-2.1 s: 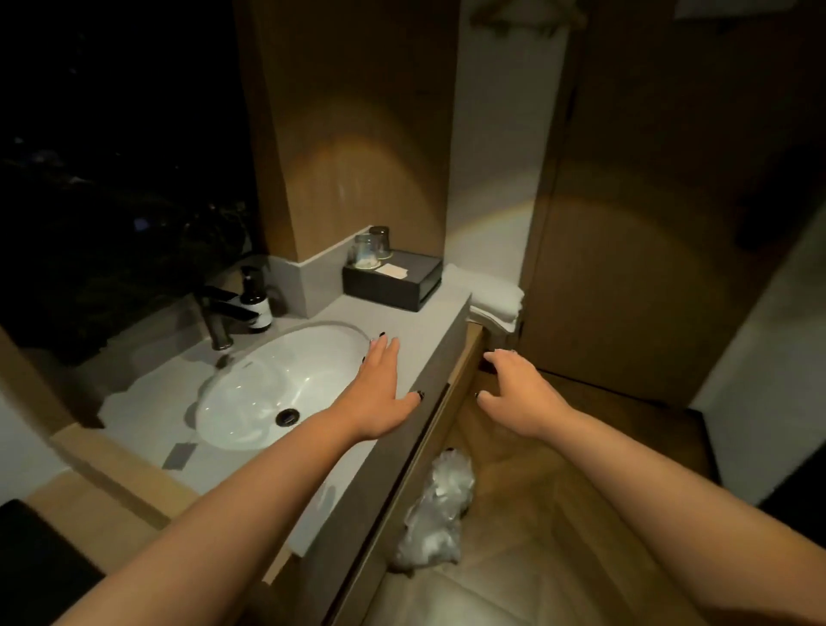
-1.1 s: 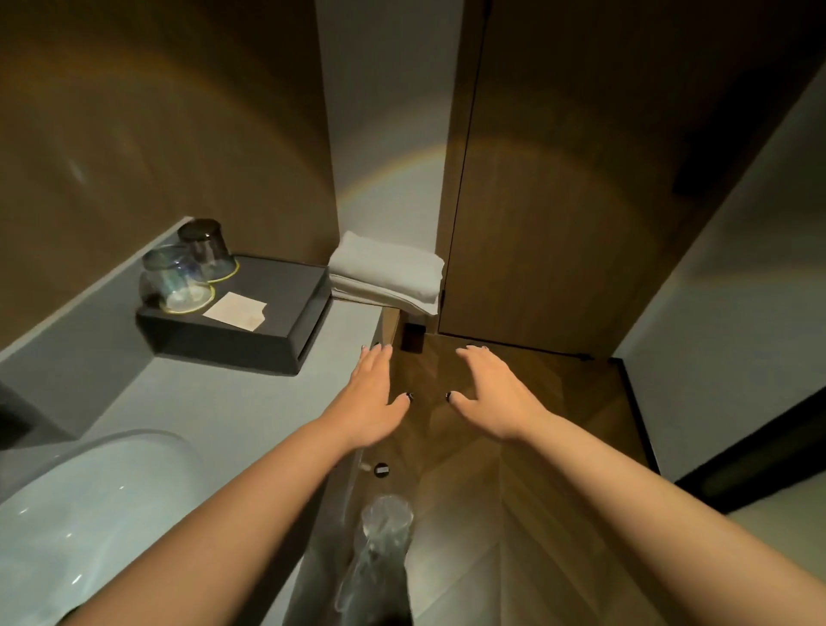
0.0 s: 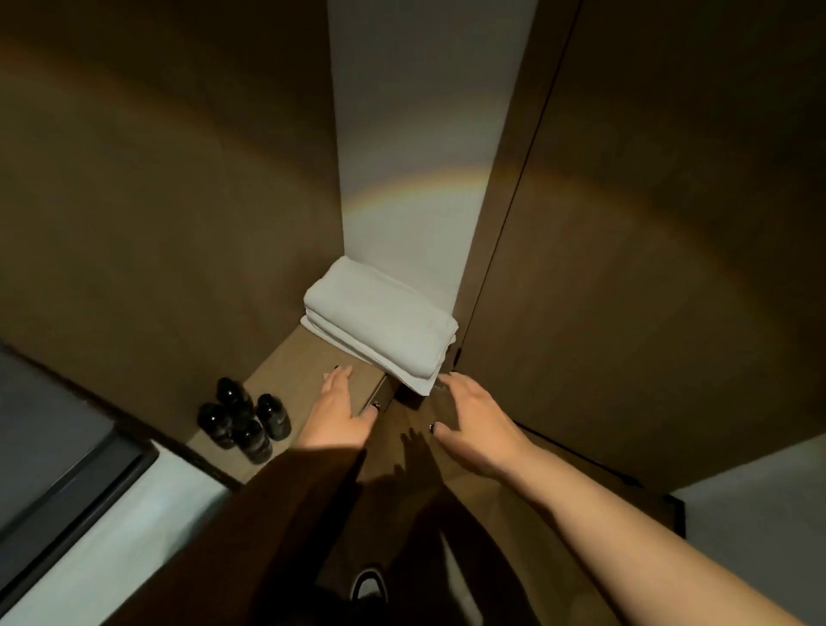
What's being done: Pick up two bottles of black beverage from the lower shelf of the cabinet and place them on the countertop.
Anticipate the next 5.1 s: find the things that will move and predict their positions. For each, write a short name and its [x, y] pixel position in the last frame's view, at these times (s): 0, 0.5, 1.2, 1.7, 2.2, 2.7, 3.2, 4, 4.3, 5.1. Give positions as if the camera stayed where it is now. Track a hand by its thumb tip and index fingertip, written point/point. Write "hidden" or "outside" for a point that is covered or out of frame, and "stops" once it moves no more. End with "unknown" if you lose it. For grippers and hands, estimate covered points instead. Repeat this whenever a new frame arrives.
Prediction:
black beverage bottle: [252, 440] [252, 440] [252, 440] [249, 437] [235, 439] [273, 405] [321, 379] [322, 348] [336, 311] [334, 324]
black beverage bottle: [272, 416] [272, 416] [272, 416] [272, 416] [272, 416] [272, 416] [271, 416] [267, 376] [290, 341] [319, 369]
left hand: [374, 402]/[349, 357] [355, 314]/[321, 303] [268, 402]/[233, 406] [253, 425]/[227, 422] [214, 426]/[205, 424] [259, 375]/[244, 372] [293, 404]/[255, 410] [257, 360]/[253, 362] [279, 310]/[288, 329] [359, 331]/[309, 347]
right hand: [431, 418]/[439, 366] [403, 308]/[401, 279] [327, 373]/[310, 361] [318, 409]/[301, 404] [289, 423]/[272, 407] [276, 412]/[269, 409] [312, 392]/[309, 378] [304, 349]/[303, 342] [324, 290]/[314, 300] [348, 330]/[330, 315]

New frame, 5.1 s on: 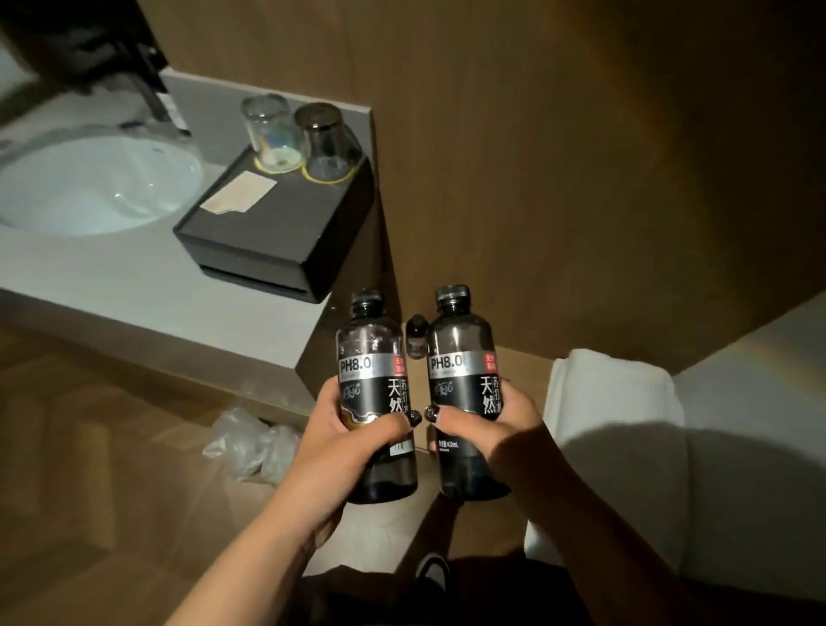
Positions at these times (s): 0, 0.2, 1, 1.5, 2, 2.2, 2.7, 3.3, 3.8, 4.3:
black beverage bottle: [465, 394] [365, 386] outside outside outside outside outside outside outside outside
black beverage bottle: [374, 398] [260, 400] outside outside outside outside outside outside outside outside
left hand: [414, 429]/[386, 375] [286, 430]/[275, 380] outside outside outside outside outside outside outside outside
right hand: [434, 414]/[448, 383] [332, 417]/[345, 385] outside outside outside outside outside outside outside outside

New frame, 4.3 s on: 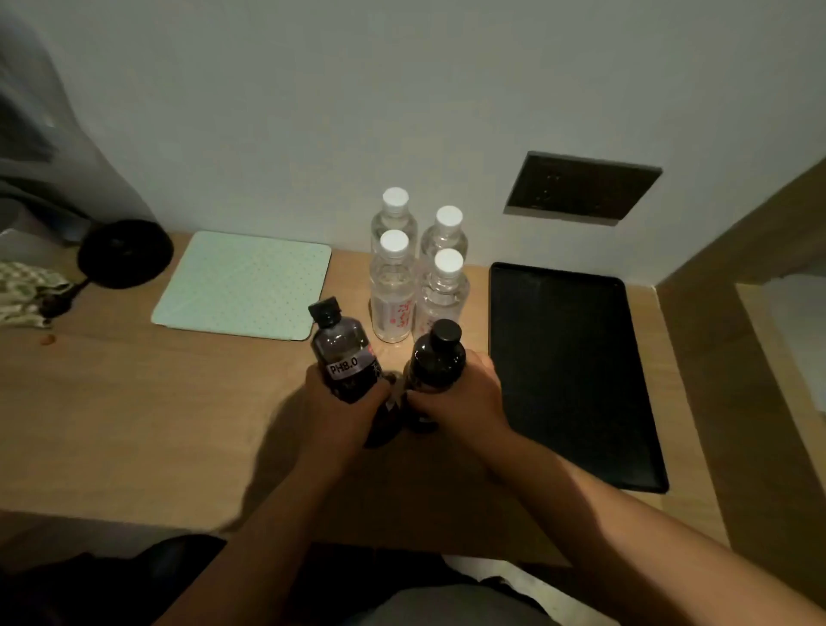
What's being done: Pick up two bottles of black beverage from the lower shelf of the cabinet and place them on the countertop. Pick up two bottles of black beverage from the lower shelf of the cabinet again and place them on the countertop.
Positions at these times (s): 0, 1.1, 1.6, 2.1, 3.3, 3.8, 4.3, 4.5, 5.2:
black beverage bottle: [352, 370] [382, 361] [382, 361] hidden hidden hidden hidden hidden hidden
left hand: [386, 383]/[343, 357] [440, 358]/[408, 270] outside outside outside outside outside outside outside
right hand: [410, 392]/[434, 361] [468, 394]/[509, 334] outside unknown

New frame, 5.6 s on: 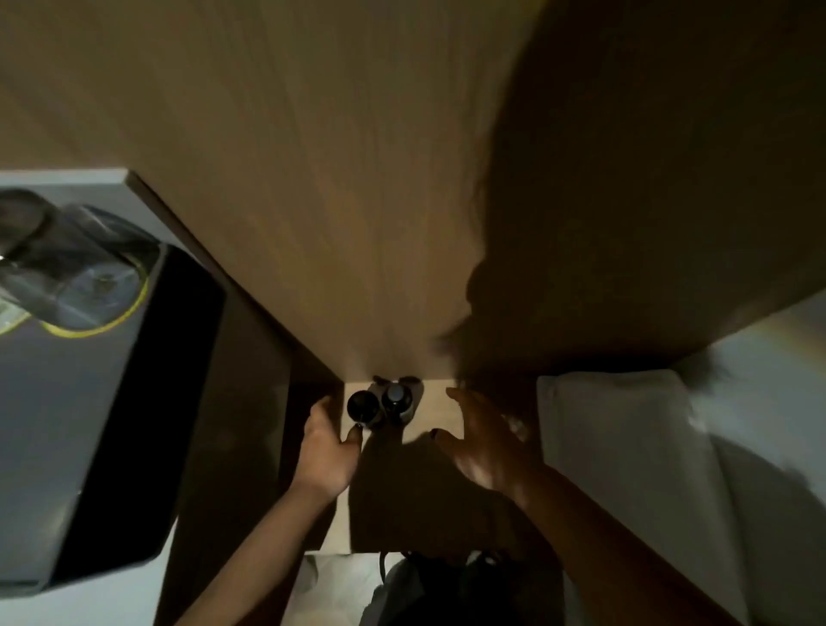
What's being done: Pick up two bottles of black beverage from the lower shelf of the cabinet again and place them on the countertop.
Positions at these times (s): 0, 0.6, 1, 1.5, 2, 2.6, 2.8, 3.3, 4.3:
black beverage bottle: [365, 409] [366, 404] [351, 417] [376, 420] [438, 430] [465, 445] [466, 446] [510, 504] outside
black beverage bottle: [398, 403] [398, 403] [398, 403] [398, 403] [398, 403] [395, 403] [389, 413] [392, 484] outside
left hand: [357, 432]/[328, 392] [363, 416]/[363, 390] [333, 419]/[330, 398] [376, 407]/[376, 389] [409, 404]/[395, 372] [404, 418]/[392, 384] [394, 417]/[375, 390] [367, 490]/[375, 480] outside
right hand: [439, 428]/[448, 386] [418, 430]/[426, 408] [397, 422]/[401, 387] [373, 461]/[374, 410] [428, 458]/[428, 425] [450, 470]/[453, 448] [448, 470]/[453, 456] [484, 539]/[491, 506] outside

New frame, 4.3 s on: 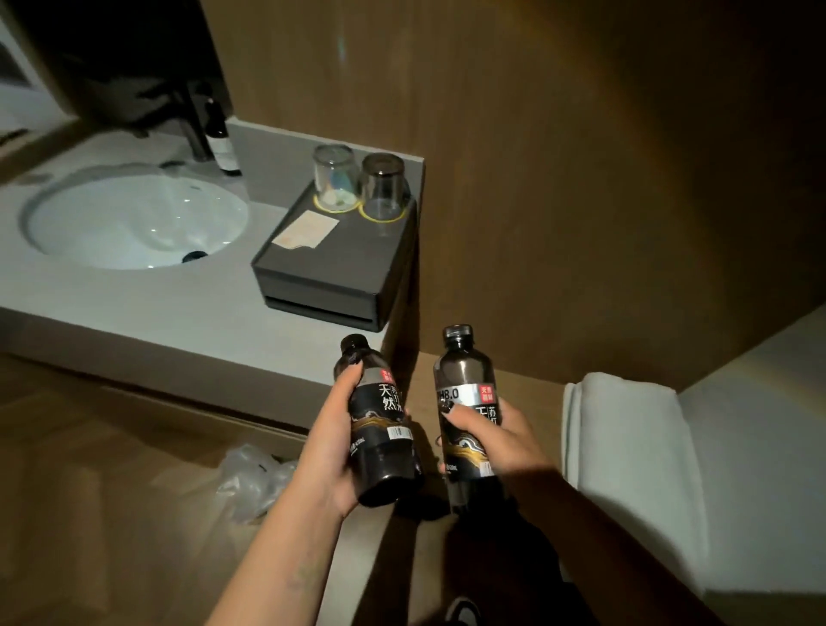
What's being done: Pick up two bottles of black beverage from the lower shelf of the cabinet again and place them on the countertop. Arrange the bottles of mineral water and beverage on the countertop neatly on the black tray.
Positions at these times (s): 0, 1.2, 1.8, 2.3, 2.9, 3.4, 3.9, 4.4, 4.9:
black beverage bottle: [469, 419] [30, 291] outside outside outside outside outside outside outside
black beverage bottle: [376, 421] outside outside outside outside outside outside outside outside
left hand: [370, 365]/[398, 390] outside outside outside outside outside outside outside outside
right hand: [443, 416]/[448, 402] outside outside outside outside outside outside outside outside

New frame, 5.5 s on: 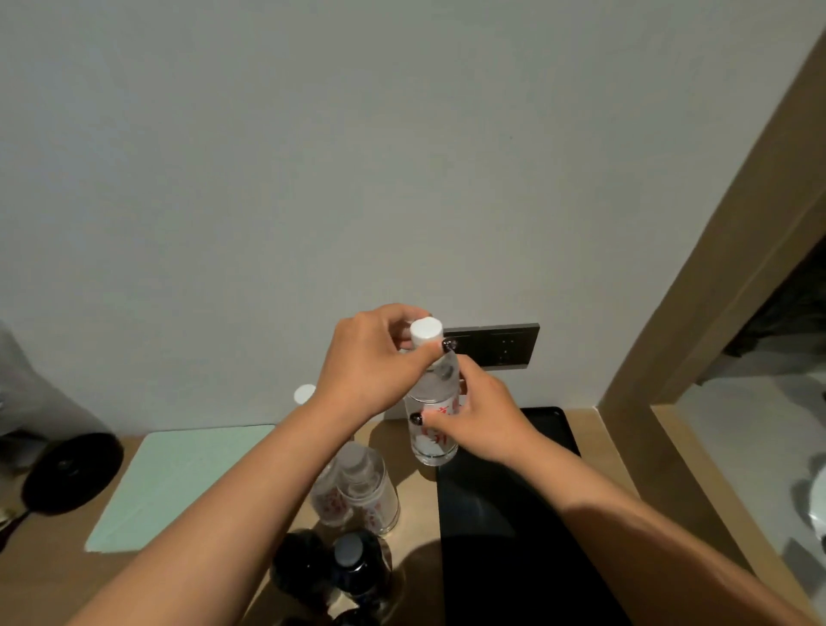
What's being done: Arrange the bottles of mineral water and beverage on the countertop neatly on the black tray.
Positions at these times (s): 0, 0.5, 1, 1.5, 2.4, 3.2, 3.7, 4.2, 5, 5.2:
clear water bottle with white cap: [432, 394] [488, 408] [487, 402] [478, 405] [535, 426] [533, 395] [535, 398] [529, 403] stops
clear water bottle with white cap: [310, 403] [327, 424] [329, 419] [377, 387] [501, 395] [492, 391] [491, 392] [478, 397] stops
clear water bottle with white cap: [329, 497] [329, 497] [329, 497] [329, 497] [329, 497] [329, 497] [329, 497] [320, 478] [167, 402] [242, 413]
left hand: [438, 339]/[434, 318] [332, 403]/[314, 375] [337, 397]/[332, 386] [380, 357]/[375, 349] [500, 374]/[492, 324] [487, 408]/[488, 347] [483, 403]/[465, 332] [315, 440]/[314, 420] [125, 311]/[151, 311] [154, 279]/[190, 303]
right hand: [416, 415]/[427, 359] [478, 424]/[489, 384] [473, 417]/[485, 386] [467, 430]/[483, 394] [519, 446]/[536, 419] [515, 412]/[541, 385] [506, 420]/[548, 388] [431, 426]/[452, 390] [246, 468]/[283, 368] [250, 487]/[271, 370]

